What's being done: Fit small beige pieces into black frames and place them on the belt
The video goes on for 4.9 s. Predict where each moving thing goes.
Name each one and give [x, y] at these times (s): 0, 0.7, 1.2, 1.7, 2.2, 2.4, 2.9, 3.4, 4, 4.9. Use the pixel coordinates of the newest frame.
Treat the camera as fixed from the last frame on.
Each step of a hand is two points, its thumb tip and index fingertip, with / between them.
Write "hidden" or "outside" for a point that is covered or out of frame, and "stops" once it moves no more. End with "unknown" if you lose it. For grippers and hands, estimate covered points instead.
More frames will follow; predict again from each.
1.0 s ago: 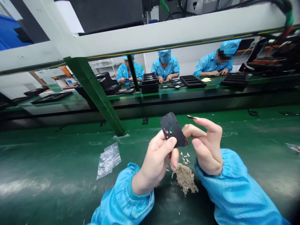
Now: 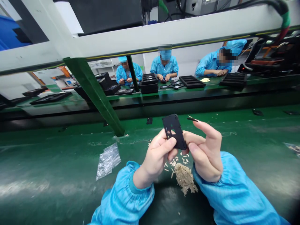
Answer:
black plastic frame: [174, 131] [176, 134] [181, 142] [194, 149] [200, 153] [200, 153] [200, 154] [200, 151] [200, 151] [177, 122]
black and amber flex strip: [192, 119] [190, 134] [220, 110] [231, 155] [232, 168] [235, 173] [241, 163] [245, 151] [263, 161] [181, 108]
left hand: [176, 138]/[177, 138] [178, 141]/[178, 139] [176, 143]/[178, 153] [166, 140]/[184, 139] [174, 147]/[186, 145] [176, 144]/[186, 144] [175, 150]/[189, 149] [177, 151]/[188, 149] [170, 148]/[190, 150] [162, 123]/[169, 123]
right hand: [193, 146]/[198, 122] [189, 149]/[197, 134] [190, 146]/[209, 119] [190, 149]/[188, 148] [193, 153]/[185, 151] [188, 155]/[188, 154] [191, 153]/[186, 157] [192, 150]/[202, 157] [195, 153]/[189, 149] [181, 123]/[182, 110]

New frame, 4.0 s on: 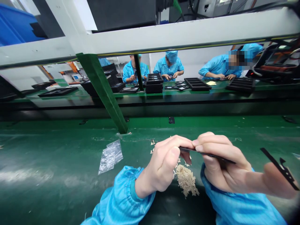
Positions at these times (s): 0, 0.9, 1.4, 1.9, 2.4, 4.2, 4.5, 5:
black plastic frame: [205, 154] [183, 123] [244, 124] [249, 119] [253, 115] stops
black plastic frame: hidden [136, 119] [136, 119] [136, 119] [136, 119] [168, 118] [177, 120] [179, 124]
black and amber flex strip: [280, 167] [189, 110] hidden hidden hidden [183, 124] [187, 130] [188, 131]
left hand: [179, 147]/[198, 151] [168, 123]/[174, 123] [166, 121]/[170, 124] [150, 126]/[151, 124] [146, 126]/[144, 122] [174, 128]/[176, 132] [177, 130]/[178, 135] [180, 133]/[184, 134]
right hand: [204, 155]/[198, 150] [188, 124]/[190, 111] [214, 123]/[215, 122] unknown

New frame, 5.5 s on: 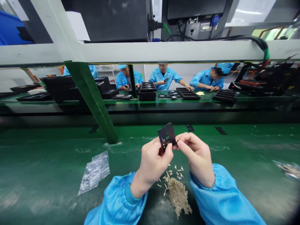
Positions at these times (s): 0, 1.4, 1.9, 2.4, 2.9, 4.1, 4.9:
black plastic frame: [167, 136] [169, 137] [168, 139] [167, 142] [171, 141] [176, 144] [176, 145]
black and amber flex strip: [176, 144] hidden hidden hidden [181, 160] [186, 164] hidden
left hand: [169, 144]/[171, 149] [172, 146]/[173, 152] [171, 146]/[169, 153] [171, 148]/[170, 152] [173, 148]/[172, 153] [179, 150]/[176, 172] [178, 150]/[180, 180]
right hand: [178, 141]/[179, 146] [179, 143]/[182, 149] [180, 147]/[183, 153] [179, 151]/[184, 159] [182, 150]/[183, 157] [190, 154]/[190, 164] [190, 155]/[185, 156]

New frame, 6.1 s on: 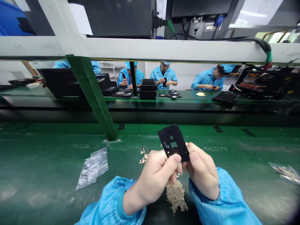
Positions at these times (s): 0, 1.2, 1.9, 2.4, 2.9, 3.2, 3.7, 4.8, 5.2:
black plastic frame: [173, 143] [182, 143] [190, 149] [181, 123] [179, 134] [184, 126] [175, 133] [194, 135] [194, 135]
black and amber flex strip: hidden hidden hidden hidden hidden hidden hidden [161, 140] [168, 135]
left hand: [181, 155]/[179, 175] [175, 156]/[162, 180] [177, 160]/[163, 182] [161, 134]/[158, 139] [148, 148]/[151, 147] [150, 151]/[154, 151] [149, 151]/[153, 154] [158, 133]/[158, 133] [165, 139]/[168, 142]
right hand: [190, 152]/[185, 169] [176, 166]/[180, 167] [186, 172]/[191, 177] [183, 131]/[189, 139] [183, 135]/[184, 137] [188, 133]/[184, 129] [179, 141]/[177, 137] [164, 139]/[165, 142] [170, 137]/[171, 140]

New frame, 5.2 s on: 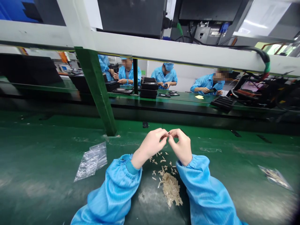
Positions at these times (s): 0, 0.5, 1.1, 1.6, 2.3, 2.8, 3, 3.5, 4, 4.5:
black and amber flex strip: [168, 134] [168, 134] [167, 134] [167, 134] [166, 138] [165, 136] [168, 138] [172, 138] [176, 129] [174, 128]
left hand: [165, 138]/[168, 140] [165, 136]/[167, 137] [164, 138]/[166, 141] [163, 136]/[163, 139] [162, 139]/[162, 142] [164, 139]/[163, 139] [165, 141]/[164, 141] [169, 142]/[168, 140] [169, 134]/[169, 134] [167, 134]/[166, 133]
right hand: [171, 136]/[171, 139] [172, 136]/[168, 137] [170, 137]/[166, 139] [174, 137]/[172, 142] [171, 138]/[170, 142] [174, 141]/[170, 144] [174, 141]/[171, 142] [177, 138]/[175, 141] [174, 140]/[179, 130] [172, 140]/[176, 129]

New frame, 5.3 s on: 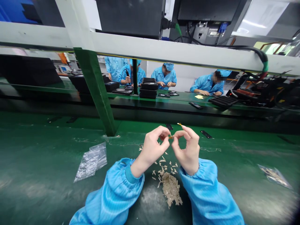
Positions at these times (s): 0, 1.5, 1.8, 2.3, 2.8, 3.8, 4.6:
black and amber flex strip: [180, 124] [178, 122] [177, 121] [180, 124] [175, 129] [173, 132] [182, 118]
black and amber flex strip: [171, 137] [168, 140] [168, 138] [164, 135] [166, 138] [167, 139] hidden
left hand: [166, 138]/[169, 137] [164, 140]/[167, 137] [164, 141]/[167, 139] [162, 136]/[160, 130] [166, 139]/[164, 133] stops
right hand: [177, 138]/[183, 125] [173, 139]/[181, 123] [171, 140]/[179, 122] [178, 140]/[184, 124] [175, 144]/[177, 131] [176, 144]/[175, 134] [181, 132]/[183, 120]

